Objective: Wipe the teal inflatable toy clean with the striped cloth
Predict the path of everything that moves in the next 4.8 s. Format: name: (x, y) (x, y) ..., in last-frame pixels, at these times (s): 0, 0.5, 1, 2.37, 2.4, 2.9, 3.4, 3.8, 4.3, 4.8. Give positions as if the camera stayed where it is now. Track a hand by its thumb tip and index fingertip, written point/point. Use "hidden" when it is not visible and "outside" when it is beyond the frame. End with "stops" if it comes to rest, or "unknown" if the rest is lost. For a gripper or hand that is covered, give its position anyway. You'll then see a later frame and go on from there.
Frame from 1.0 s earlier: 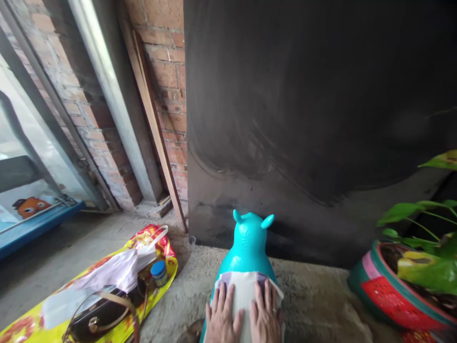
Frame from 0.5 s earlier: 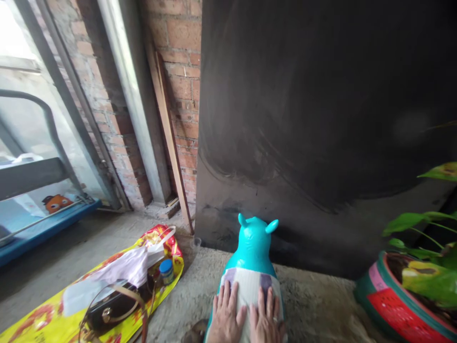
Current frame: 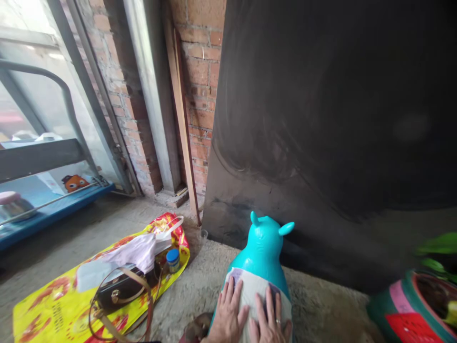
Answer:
white and purple striped cloth: (256, 299) (256, 285) (253, 311) (250, 307) (250, 304) (250, 305) (249, 315) (250, 291) (255, 286) (261, 280)
left hand: (247, 307)/(240, 283) (245, 277)/(239, 262) (235, 316)/(233, 293) (232, 292)/(228, 280) (232, 292)/(228, 280) (229, 302)/(226, 289) (229, 323)/(224, 304) (232, 298)/(231, 284) unknown
right hand: (256, 315)/(256, 295) (249, 286)/(252, 268) (229, 338)/(242, 313) (238, 319)/(236, 292) (239, 313)/(237, 288) (240, 320)/(239, 291) (241, 320)/(252, 299) (246, 291)/(252, 269) unknown

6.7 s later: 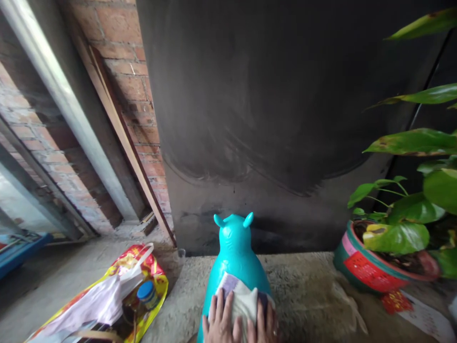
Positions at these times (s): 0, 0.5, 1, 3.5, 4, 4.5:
white and purple striped cloth: (243, 305) (240, 294) (239, 317) (219, 312) (224, 331) (231, 306)
left hand: (233, 317)/(231, 293) (228, 297)/(224, 278) (226, 336)/(221, 309) unknown
right hand: (250, 319)/(256, 298) (250, 288)/(256, 274) (243, 338)/(239, 315) (201, 336)/(202, 319) outside (221, 327)/(218, 311)

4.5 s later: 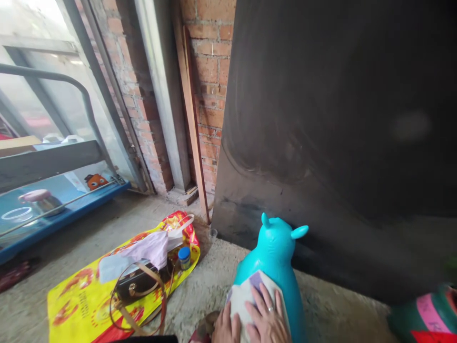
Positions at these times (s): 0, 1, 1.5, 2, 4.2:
white and purple striped cloth: (256, 305) (267, 307) (266, 290) (266, 318) (267, 332)
left hand: (235, 311)/(232, 300) (269, 282)/(262, 262) (251, 296)/(247, 276) unknown

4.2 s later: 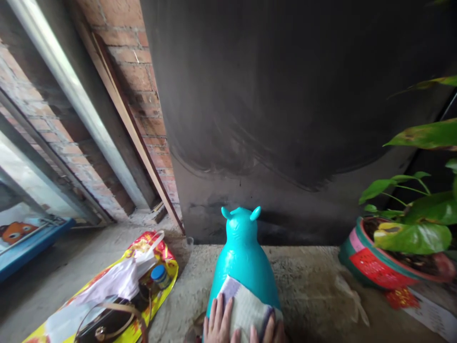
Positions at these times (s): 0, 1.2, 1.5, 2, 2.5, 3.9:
white and purple striped cloth: (246, 311) (243, 297) (239, 281) (229, 287) (237, 322) (242, 298)
left hand: (233, 330)/(229, 302) (231, 307)/(224, 287) (231, 288)/(224, 272) (233, 304)/(242, 279) outside/(232, 336) (224, 305)/(225, 285)

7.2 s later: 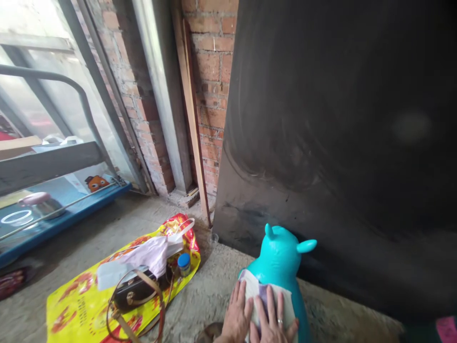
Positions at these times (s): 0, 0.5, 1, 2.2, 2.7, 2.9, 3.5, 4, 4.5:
white and purple striped cloth: (263, 304) (259, 329) (259, 321) (247, 335) outside (248, 337) outside (263, 316) outside
left hand: (249, 302)/(242, 285) (245, 336)/(237, 313) (238, 318)/(233, 304) (227, 328)/(226, 325) unknown
right hand: (255, 321)/(255, 298) outside/(255, 318) (247, 330)/(243, 307) outside/(228, 325) outside outside/(232, 326) outside (268, 314)/(272, 292) outside

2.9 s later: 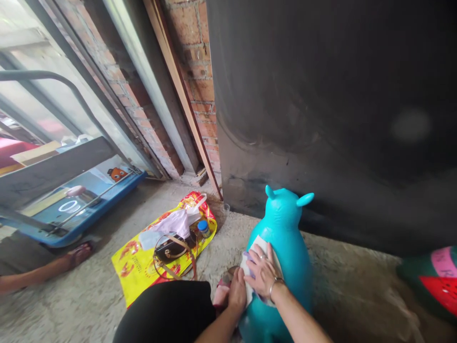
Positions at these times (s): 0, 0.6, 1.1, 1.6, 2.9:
white and purple striped cloth: (258, 271) (266, 293) (269, 257) (275, 291) (284, 285)
left hand: (242, 270)/(242, 268) (251, 288)/(243, 275) (258, 258)/(251, 246) (267, 296)/(262, 272) (283, 288)/(290, 269)
right hand: (243, 278)/(245, 264) (270, 314)/(262, 288) (273, 255)/(276, 240) (277, 314)/(289, 300) unknown

